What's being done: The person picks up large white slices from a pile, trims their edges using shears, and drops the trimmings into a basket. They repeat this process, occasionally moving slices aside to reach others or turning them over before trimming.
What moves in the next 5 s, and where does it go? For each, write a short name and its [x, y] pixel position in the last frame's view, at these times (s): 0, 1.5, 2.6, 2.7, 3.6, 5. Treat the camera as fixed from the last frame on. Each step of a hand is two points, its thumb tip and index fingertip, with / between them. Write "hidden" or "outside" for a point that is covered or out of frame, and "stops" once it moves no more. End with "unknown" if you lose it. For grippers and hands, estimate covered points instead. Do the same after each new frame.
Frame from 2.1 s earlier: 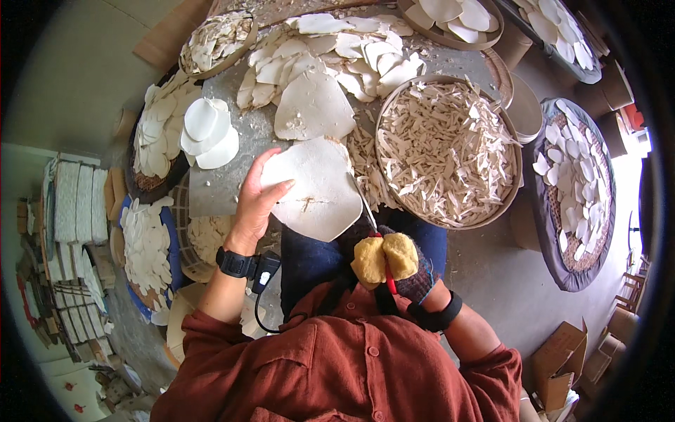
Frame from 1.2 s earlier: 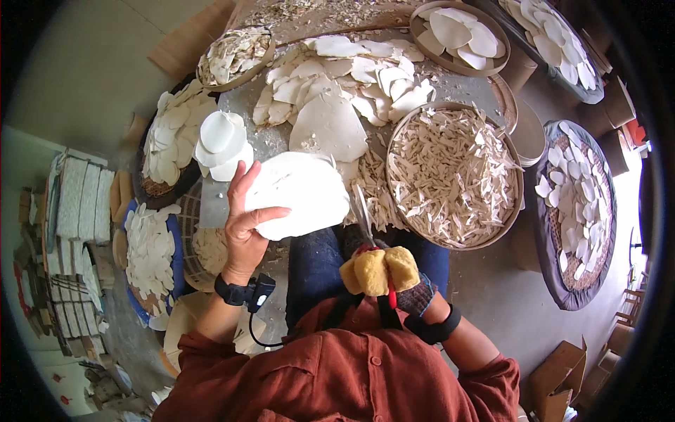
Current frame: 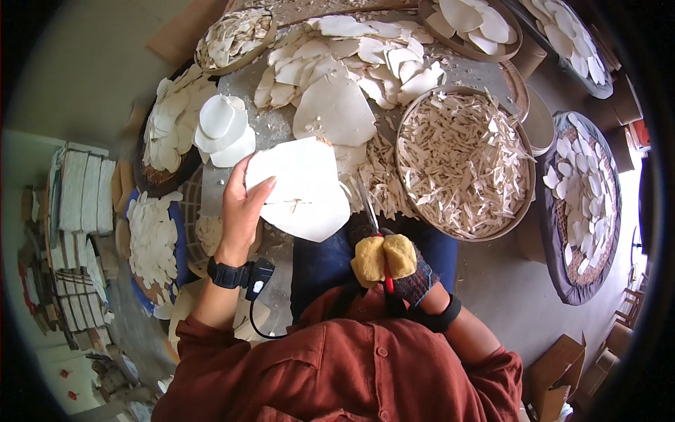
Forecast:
red-handled shears with yellow padding: [378, 236] [381, 232] [376, 240] [371, 243] [409, 252] [408, 234]
large white slice with a brown crack: [298, 190] [319, 221] [328, 213] [319, 214] [349, 225] [325, 168]
left hand: [274, 180]/[267, 156] [301, 199]/[303, 167] [318, 193]/[327, 171] [307, 195]/[317, 175] [358, 201]/[365, 190] [295, 185]/[297, 164]
right hand: [371, 260]/[366, 247] [375, 256]/[369, 242] [372, 241]/[366, 245] [370, 244]/[363, 250] [402, 281]/[398, 262] [422, 242]/[405, 237]

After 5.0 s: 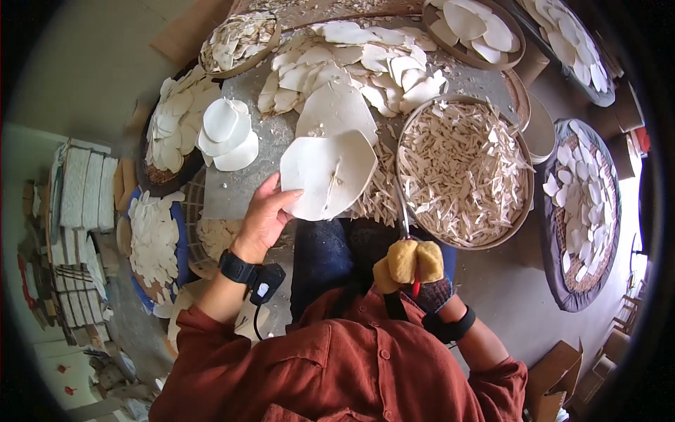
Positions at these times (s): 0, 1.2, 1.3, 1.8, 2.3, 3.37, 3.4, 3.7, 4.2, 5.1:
red-handled shears with yellow padding: [407, 241] [362, 232] [370, 235] [367, 231] [363, 232] [353, 235] [352, 234] [355, 234] [347, 224] [390, 218]
large white slice with a brown crack: [327, 175] [316, 167] [322, 165] [334, 167] [328, 165] [321, 171] [322, 171] [332, 170] [325, 149] [300, 170]
left hand: [297, 191]/[300, 170] [309, 193]/[293, 167] [311, 192]/[297, 166] [317, 190]/[307, 162] [296, 174]/[304, 162] [298, 185]/[283, 156] [299, 185]/[284, 156] [305, 181]/[295, 152] [298, 167]/[287, 137] [276, 191]/[268, 159]
right hand: [421, 249]/[403, 244] [366, 258]/[354, 240] [361, 261]/[355, 245] [360, 256]/[356, 242] [364, 255]/[356, 241] [360, 263]/[347, 245] [357, 268]/[346, 244] [366, 244]/[347, 237] [347, 249]/[337, 236] [375, 253]/[373, 230]

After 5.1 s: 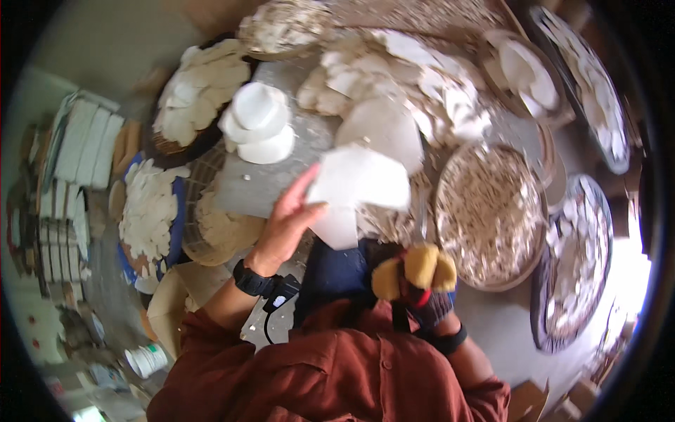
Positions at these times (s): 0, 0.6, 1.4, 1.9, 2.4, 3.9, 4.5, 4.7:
red-handled shears with yellow padding: [420, 251] [405, 275] [430, 269] [437, 281] [442, 287] [406, 300] [413, 296] [431, 279]
large rounded triangular white slice: [380, 130] [380, 130] [380, 130] [380, 130] [380, 130] [388, 132] [334, 114] [383, 175]
small triangular white offcut: hidden hidden [406, 207] [445, 227] [447, 237] hidden hidden hidden
left hand: [326, 205]/[318, 165] [234, 105]/[248, 92] [399, 206]/[396, 195] [440, 225]/[444, 208] [446, 234]/[450, 220] [426, 177]/[396, 119] [310, 110]/[315, 103] [342, 191]/[342, 165]
right hand: [398, 281]/[401, 258] [404, 292]/[393, 275] [436, 283]/[421, 274] [415, 305]/[423, 285] [420, 309]/[427, 293] [394, 326]/[399, 299] [411, 305]/[409, 292] [421, 295]/[415, 289]

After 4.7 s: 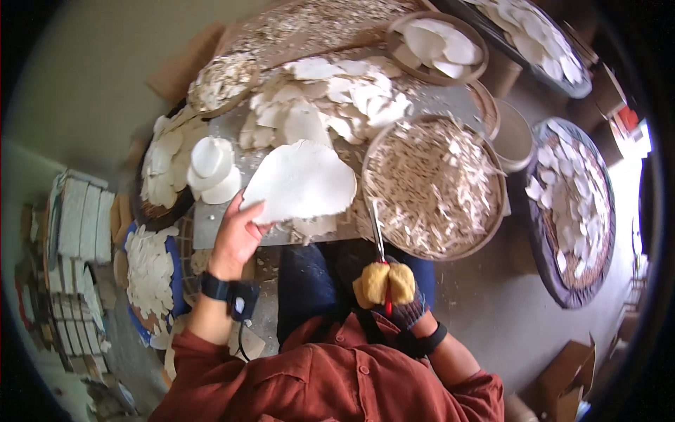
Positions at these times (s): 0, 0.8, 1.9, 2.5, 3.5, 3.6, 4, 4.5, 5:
red-handled shears with yellow padding: [382, 263] [387, 260] [389, 254] [392, 261] [397, 261] [394, 262] [401, 267] stops
large rounded triangular white slice: [301, 183] [338, 191] [341, 208] [343, 220] [349, 219] [345, 222] [350, 228] [352, 216] [353, 216]
left hand: [259, 203]/[259, 184] [352, 214]/[352, 204] [352, 234]/[350, 216] [349, 246]/[350, 225] [337, 234]/[324, 192] [334, 235]/[322, 193] [333, 239]/[325, 193] [321, 231]/[318, 212] [327, 232]/[329, 210]
right hand: [377, 280]/[370, 276] [371, 285]/[367, 271] [370, 277]/[371, 272] [374, 285]/[381, 267] [379, 286]/[382, 270] [378, 286]/[382, 271] [384, 289]/[385, 271] stops

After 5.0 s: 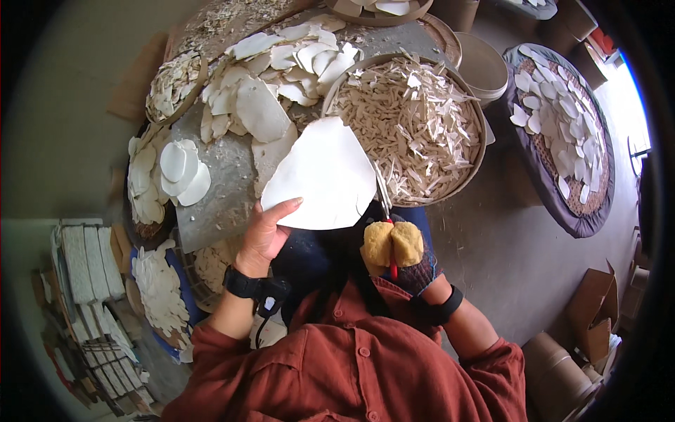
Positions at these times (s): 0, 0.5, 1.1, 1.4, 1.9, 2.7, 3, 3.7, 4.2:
red-handled shears with yellow padding: [388, 223] [391, 217] [388, 216] [389, 216] [381, 221] stops
large rounded triangular white slice: [322, 178] [322, 200] [313, 184] [313, 187] [308, 170] [306, 176] [313, 186] [313, 194] [318, 210]
left hand: [296, 201]/[295, 178] [296, 209]/[295, 182] [300, 209]/[281, 179] [292, 207]/[280, 171] [289, 181]/[273, 145] [286, 185]/[275, 144] [294, 195]/[287, 153] [294, 200]/[290, 155] [298, 210]/[302, 165]
right hand: [379, 250]/[374, 235] [375, 246]/[373, 229] [372, 245]/[372, 226] [374, 246]/[371, 228] [367, 257]/[361, 240] [367, 247]/[361, 236] [366, 249]/[365, 237] [364, 248]/[360, 230] [365, 251]/[361, 232]

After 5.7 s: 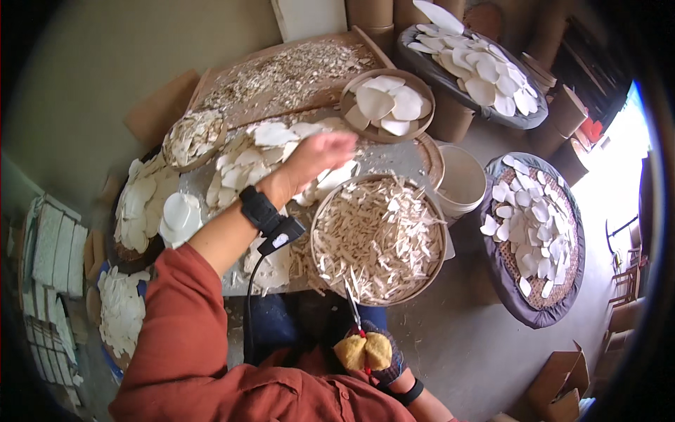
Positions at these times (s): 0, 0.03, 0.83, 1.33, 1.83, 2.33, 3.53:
red-handled shears with yellow padding: [362, 334] [362, 335] [351, 333] [352, 332] [342, 336] [335, 337] [332, 325]
narrow white slice fragment: hidden hidden hidden [252, 217] [262, 225] [238, 220] [254, 246]
left hand: [348, 154]/[350, 137] [345, 161]/[344, 147] [320, 188]/[321, 171] [240, 216]/[235, 198] [247, 247]/[249, 231] [229, 235]/[232, 232] [253, 257]/[253, 255]
right hand: [355, 348]/[355, 334] [356, 348]/[356, 334] [351, 334]/[351, 317] [346, 341]/[343, 334] [324, 334]/[324, 325] [312, 327]/[312, 320] [330, 328]/[323, 326]

